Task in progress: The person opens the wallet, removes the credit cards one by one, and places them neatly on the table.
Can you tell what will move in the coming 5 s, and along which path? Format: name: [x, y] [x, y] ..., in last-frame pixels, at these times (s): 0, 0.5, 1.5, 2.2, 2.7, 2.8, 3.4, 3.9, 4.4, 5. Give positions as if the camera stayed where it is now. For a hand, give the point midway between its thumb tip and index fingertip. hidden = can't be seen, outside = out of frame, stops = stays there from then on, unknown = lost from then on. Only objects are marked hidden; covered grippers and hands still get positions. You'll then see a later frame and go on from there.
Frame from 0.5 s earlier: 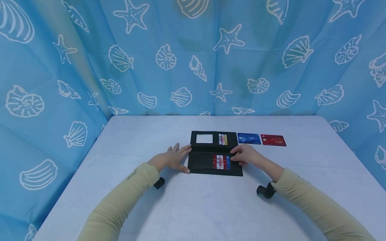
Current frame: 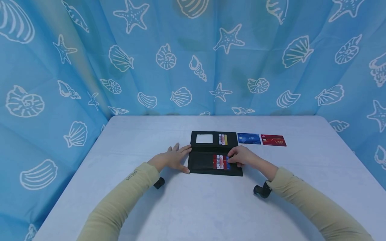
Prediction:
blue VIP card: [229, 164] [229, 164] [229, 162] [229, 162] [232, 163] [232, 163] [236, 163] [239, 163] [248, 159] [267, 152]
right hand: [229, 157] [229, 157] [229, 158] [230, 157] [239, 158] [240, 158] [244, 158] [248, 158] [259, 155] [279, 148]

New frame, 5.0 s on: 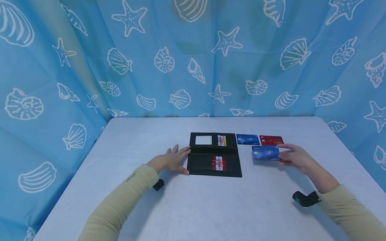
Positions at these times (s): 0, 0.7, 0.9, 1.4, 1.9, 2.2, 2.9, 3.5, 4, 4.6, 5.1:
blue VIP card: [266, 153] [289, 149] [294, 149] [301, 149] [300, 149] [300, 148] [299, 147] [296, 142] stops
right hand: [277, 149] [302, 146] [307, 146] [316, 148] [311, 149] [308, 150] [307, 149] [303, 144] [302, 143] [306, 145] [303, 147]

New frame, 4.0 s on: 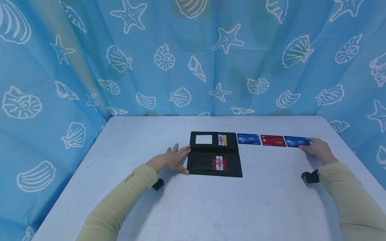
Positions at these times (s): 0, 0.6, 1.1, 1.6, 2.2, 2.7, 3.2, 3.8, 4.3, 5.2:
right hand: [304, 143] [307, 144] [304, 147] [291, 141] [268, 141] [248, 146] [234, 152] [226, 158] stops

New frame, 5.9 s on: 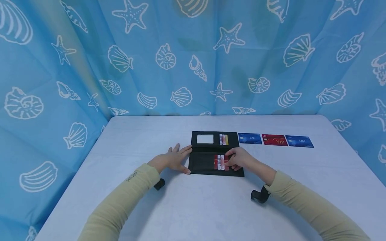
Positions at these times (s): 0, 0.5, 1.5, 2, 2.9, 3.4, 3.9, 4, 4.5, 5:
red VIP card: [227, 163] [229, 163] [231, 163] [235, 164] [246, 162] [251, 158] [254, 154] [254, 153] stops
right hand: [227, 157] [232, 157] [238, 158] [243, 158] [255, 157] [260, 152] [263, 148] [263, 147] [265, 144] [264, 144]

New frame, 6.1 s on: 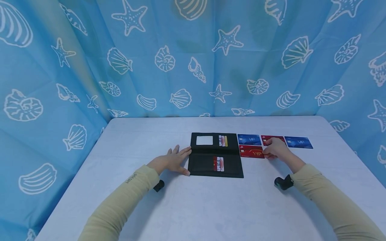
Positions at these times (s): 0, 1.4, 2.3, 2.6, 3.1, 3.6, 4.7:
right hand: [265, 148] [258, 149] [229, 155] [225, 158] [224, 159] [223, 158] [226, 159]

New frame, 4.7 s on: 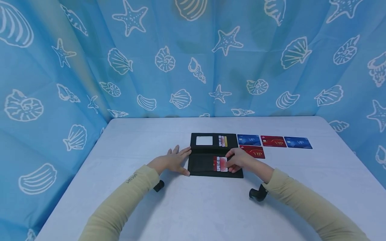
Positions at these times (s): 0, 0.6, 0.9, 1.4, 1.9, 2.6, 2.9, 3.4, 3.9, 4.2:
white card with pink circles: [224, 164] [227, 165] [228, 165] [229, 165] [231, 165] [234, 165] [239, 165] [247, 163] [256, 162] [264, 160]
right hand: [226, 159] [233, 159] [235, 160] [237, 160] [240, 160] [245, 161] [249, 160] [256, 159] [266, 156] [272, 154]

